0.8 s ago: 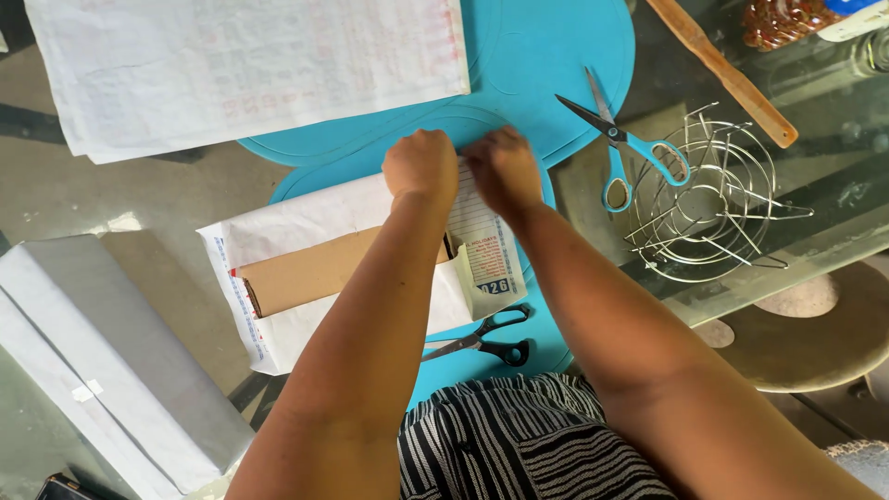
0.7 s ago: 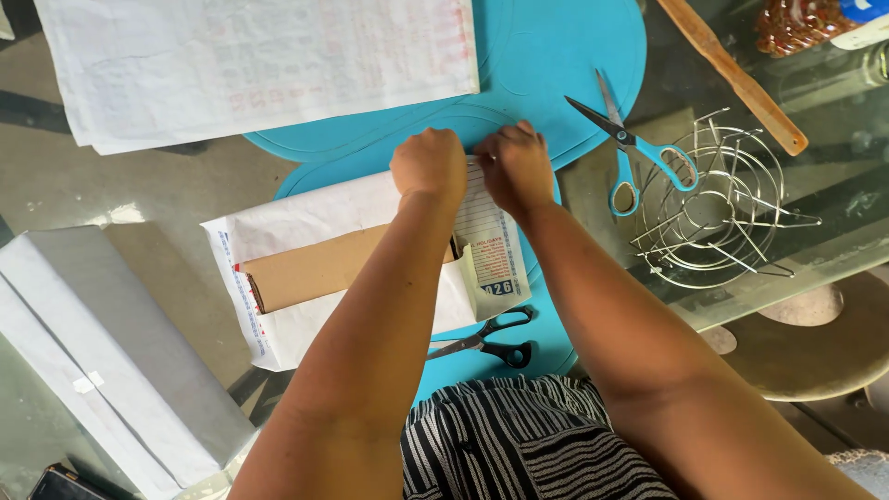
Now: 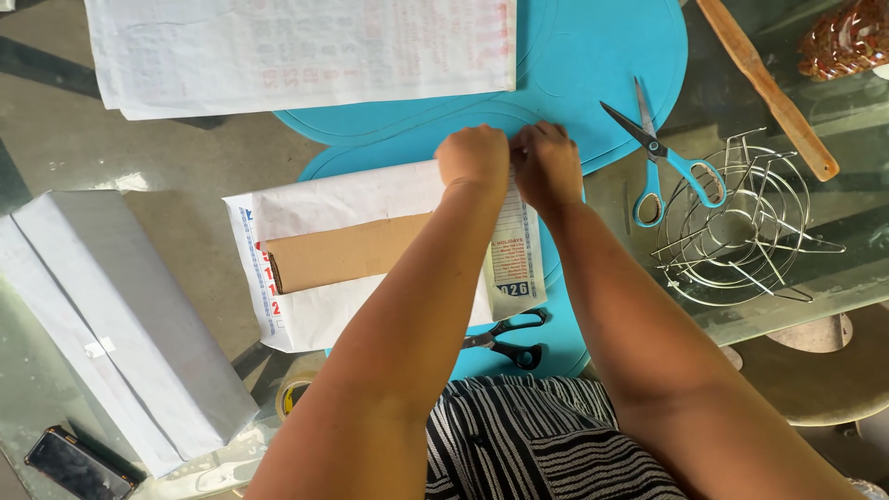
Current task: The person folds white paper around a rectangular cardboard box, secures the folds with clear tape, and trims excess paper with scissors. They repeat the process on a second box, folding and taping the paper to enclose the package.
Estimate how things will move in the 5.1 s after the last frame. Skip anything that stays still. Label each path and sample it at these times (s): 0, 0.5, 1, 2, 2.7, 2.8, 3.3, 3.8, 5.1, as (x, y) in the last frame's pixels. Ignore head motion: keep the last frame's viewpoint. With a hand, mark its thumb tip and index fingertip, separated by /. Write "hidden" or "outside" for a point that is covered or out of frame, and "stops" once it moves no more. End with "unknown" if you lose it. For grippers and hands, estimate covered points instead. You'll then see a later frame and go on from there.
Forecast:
brown cardboard box: (372, 250) (372, 250) (372, 250) (384, 235) (389, 227) (392, 226) (397, 225) (396, 214) (410, 199)
white calendar wrapping paper: (364, 201) (362, 197) (388, 302) (392, 295) (398, 287) (400, 286) (404, 286) (404, 275) (405, 274)
left hand: (487, 162)/(485, 160) (493, 165)/(485, 157) (221, 178)/(215, 159) (291, 198)/(280, 183) (317, 310)/(294, 285) (321, 296)/(305, 286) (310, 269)/(313, 280) (295, 248)/(308, 255) (349, 378)/(316, 369)
right hand: (519, 150)/(515, 152) (517, 156)/(520, 148) (535, 193)/(544, 177) (436, 183)/(450, 174) (494, 270)/(504, 241) (488, 270)/(497, 245) (483, 265)/(488, 250) (479, 262)/(481, 248) (489, 266)/(518, 218)

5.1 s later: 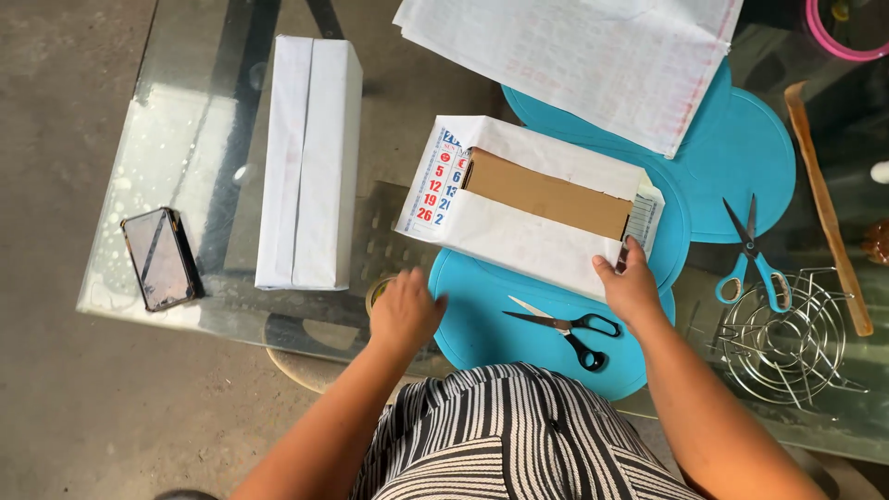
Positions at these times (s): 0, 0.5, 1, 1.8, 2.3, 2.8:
brown cardboard box: (546, 196) (531, 192) (534, 206) (531, 235) (534, 244) (526, 252)
white calendar wrapping paper: (525, 240) (507, 240) (513, 255) (547, 286) (548, 292) (534, 295)
left hand: (442, 300)/(417, 281) (418, 321)/(408, 304) (445, 280)/(420, 262) (469, 252)/(456, 252) (618, 200)/(611, 182) (592, 201)/(586, 195)
right hand: (596, 258)/(624, 239) (576, 292)/(604, 247) (639, 236)/(664, 210) (617, 324)/(610, 319) (617, 316)/(611, 319) (619, 324)/(598, 317)

